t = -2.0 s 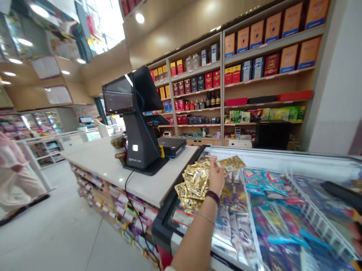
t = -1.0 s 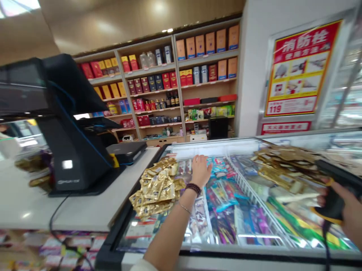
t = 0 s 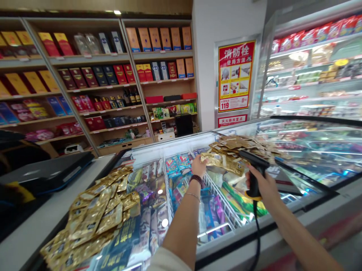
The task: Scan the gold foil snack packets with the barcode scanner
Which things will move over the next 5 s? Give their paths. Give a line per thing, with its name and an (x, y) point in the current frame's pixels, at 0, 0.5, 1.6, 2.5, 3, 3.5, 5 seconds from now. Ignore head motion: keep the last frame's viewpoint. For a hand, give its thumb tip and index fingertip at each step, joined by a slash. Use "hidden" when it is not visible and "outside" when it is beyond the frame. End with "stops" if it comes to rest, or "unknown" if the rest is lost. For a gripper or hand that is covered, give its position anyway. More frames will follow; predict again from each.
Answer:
black handheld barcode scanner: (256, 169) (203, 179) (186, 187) hidden hidden (244, 175) (220, 181)
gold foil snack packet: (213, 160) (171, 172) (163, 172) (109, 181) (103, 195) hidden hidden
left hand: (209, 159)/(205, 157) (169, 171)/(163, 172) (159, 172)/(155, 174) (99, 186)/(96, 177) (78, 203)/(80, 192) (105, 175)/(108, 167) (168, 170)/(169, 166)
right hand: (244, 164)/(251, 171) (193, 177)/(199, 184) (177, 194)/(184, 202) unknown

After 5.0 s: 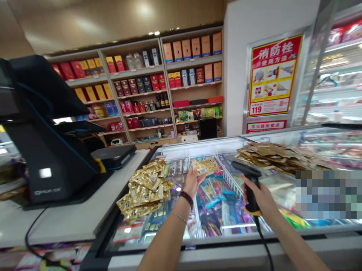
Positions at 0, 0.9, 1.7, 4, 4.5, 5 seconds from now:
black handheld barcode scanner: (250, 181) (214, 180) (214, 179) hidden hidden hidden
gold foil snack packet: (206, 166) (193, 162) (191, 162) hidden hidden hidden
gold foil snack packet: hidden hidden hidden hidden (242, 156) (220, 167)
left hand: (198, 166)/(198, 162) (185, 161)/(187, 162) (184, 162)/(185, 161) (246, 154)/(242, 152) (237, 154)/(234, 154) (214, 166)/(214, 165)
right hand: (238, 177)/(244, 185) (208, 184)/(213, 194) (209, 185)/(213, 192) unknown

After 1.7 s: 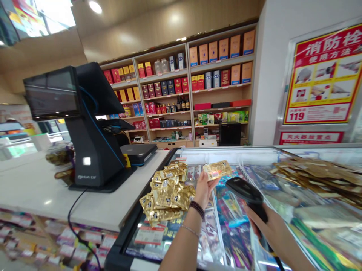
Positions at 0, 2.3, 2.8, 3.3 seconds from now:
gold foil snack packet: hidden hidden (282, 172) (252, 181)
left hand: (208, 169)/(210, 169) (288, 170)/(282, 167) (274, 169)/(270, 168) (244, 179)/(244, 177)

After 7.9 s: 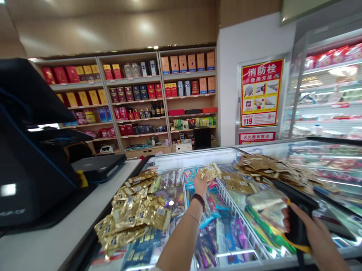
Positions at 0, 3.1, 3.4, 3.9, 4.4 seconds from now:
black handheld barcode scanner: hidden (302, 210) (301, 208) (300, 210) (261, 208)
gold foil snack packet: (240, 186) (240, 186) (240, 186) (242, 194) (202, 186)
left hand: (210, 172)/(208, 172) (233, 181)/(223, 175) (232, 186)/(223, 181) (234, 193)/(228, 185) (200, 181)/(197, 184)

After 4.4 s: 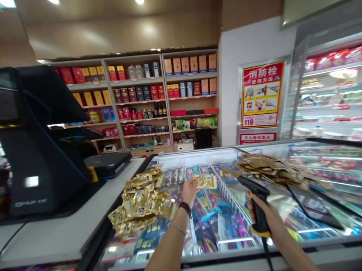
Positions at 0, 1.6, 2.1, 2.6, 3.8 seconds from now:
black handheld barcode scanner: (258, 199) hidden hidden (311, 205) hidden
gold foil snack packet: (205, 181) (165, 175) (149, 177) hidden hidden
left hand: (202, 177)/(200, 180) (160, 174)/(157, 167) (138, 176)/(136, 174) (204, 165)/(201, 161) (227, 175)/(223, 174)

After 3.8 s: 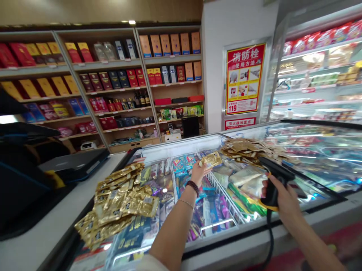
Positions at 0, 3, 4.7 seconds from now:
left hand: (210, 162)/(207, 162) (179, 156)/(180, 156) (196, 163)/(193, 163)

